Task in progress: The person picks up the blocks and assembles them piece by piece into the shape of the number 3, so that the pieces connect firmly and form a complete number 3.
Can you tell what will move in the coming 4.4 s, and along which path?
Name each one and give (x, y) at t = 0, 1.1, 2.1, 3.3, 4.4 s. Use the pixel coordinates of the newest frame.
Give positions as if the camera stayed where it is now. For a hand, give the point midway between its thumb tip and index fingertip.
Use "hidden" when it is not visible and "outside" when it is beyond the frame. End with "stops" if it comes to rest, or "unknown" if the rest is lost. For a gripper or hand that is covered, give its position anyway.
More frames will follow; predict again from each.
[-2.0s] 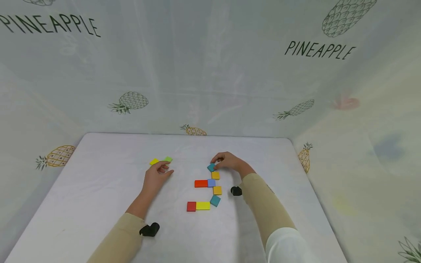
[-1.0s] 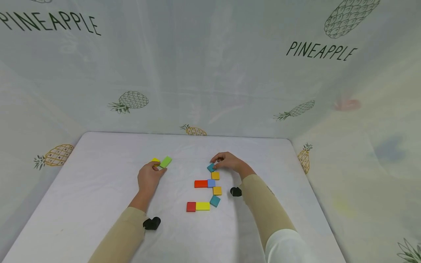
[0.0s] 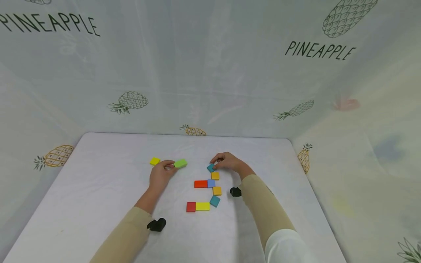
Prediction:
light green rectangular block: (180, 163) (199, 164) stops
left hand: (175, 167) (194, 166) (196, 165) (184, 166) (151, 165)

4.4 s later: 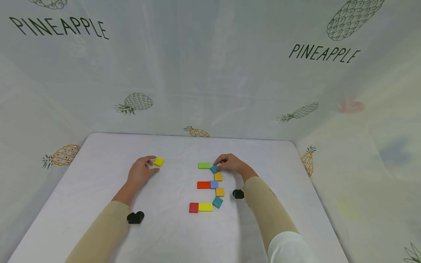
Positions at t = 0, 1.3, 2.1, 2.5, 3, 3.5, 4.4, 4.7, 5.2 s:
yellow square block: (159, 162) (160, 166) (171, 164) (180, 164) (190, 165) (194, 164) stops
left hand: (155, 165) (154, 168) (166, 166) (177, 166) (186, 167) (191, 166) stops

